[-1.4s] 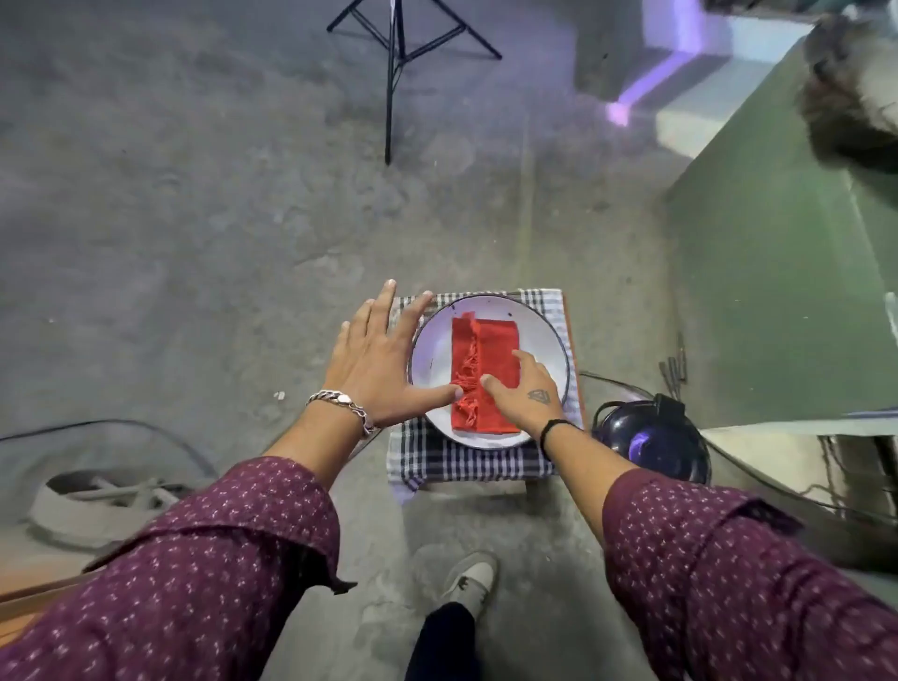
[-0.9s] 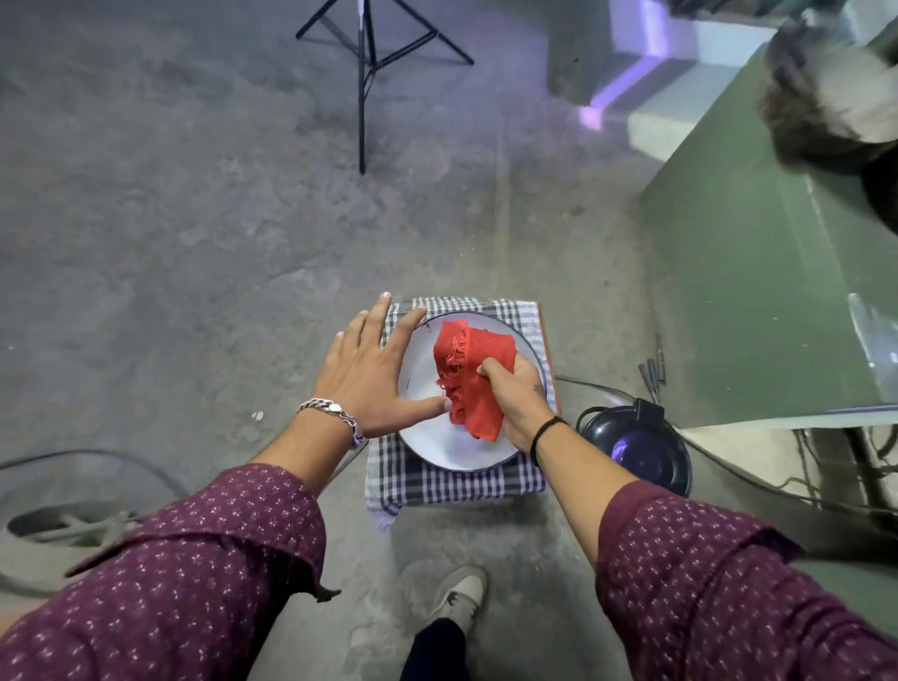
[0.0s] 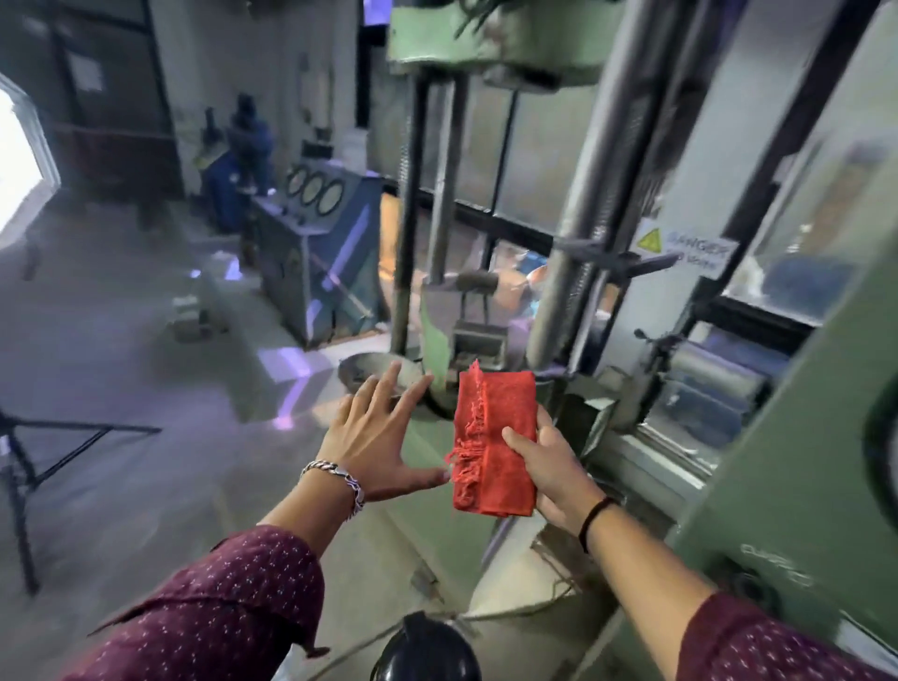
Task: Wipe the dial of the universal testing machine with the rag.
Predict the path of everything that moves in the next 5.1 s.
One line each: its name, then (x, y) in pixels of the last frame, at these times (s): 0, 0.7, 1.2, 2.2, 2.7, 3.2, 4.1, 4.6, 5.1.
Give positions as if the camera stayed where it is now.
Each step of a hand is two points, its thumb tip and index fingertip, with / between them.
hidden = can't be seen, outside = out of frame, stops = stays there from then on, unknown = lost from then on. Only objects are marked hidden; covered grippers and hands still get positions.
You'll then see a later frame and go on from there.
red rag: (494, 441) outside outside outside outside outside outside outside outside
left hand: (458, 473)/(430, 365) outside outside outside outside outside outside outside outside
right hand: (504, 437)/(505, 406) outside outside outside outside outside outside outside outside

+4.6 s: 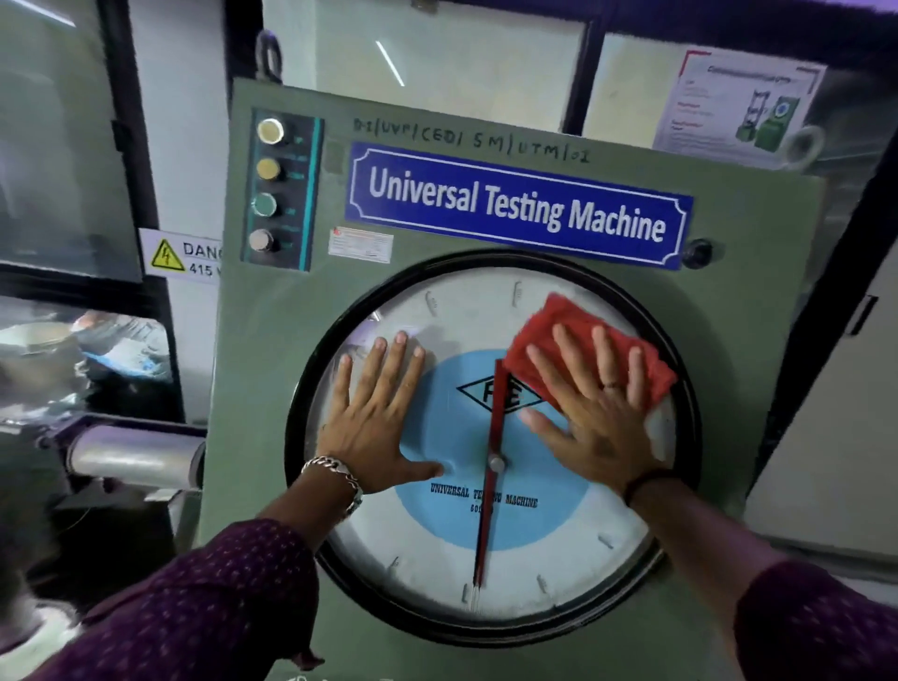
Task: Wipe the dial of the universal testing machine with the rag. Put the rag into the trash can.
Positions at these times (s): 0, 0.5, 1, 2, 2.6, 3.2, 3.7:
red rag: (589, 359) (521, 330) (462, 381) outside hidden hidden outside
left hand: (441, 472)/(412, 350) (431, 481)/(384, 361) (385, 494)/(348, 351) outside unknown
right hand: (529, 408)/(541, 345) (458, 391)/(454, 333) (475, 417)/(434, 392) outside unknown

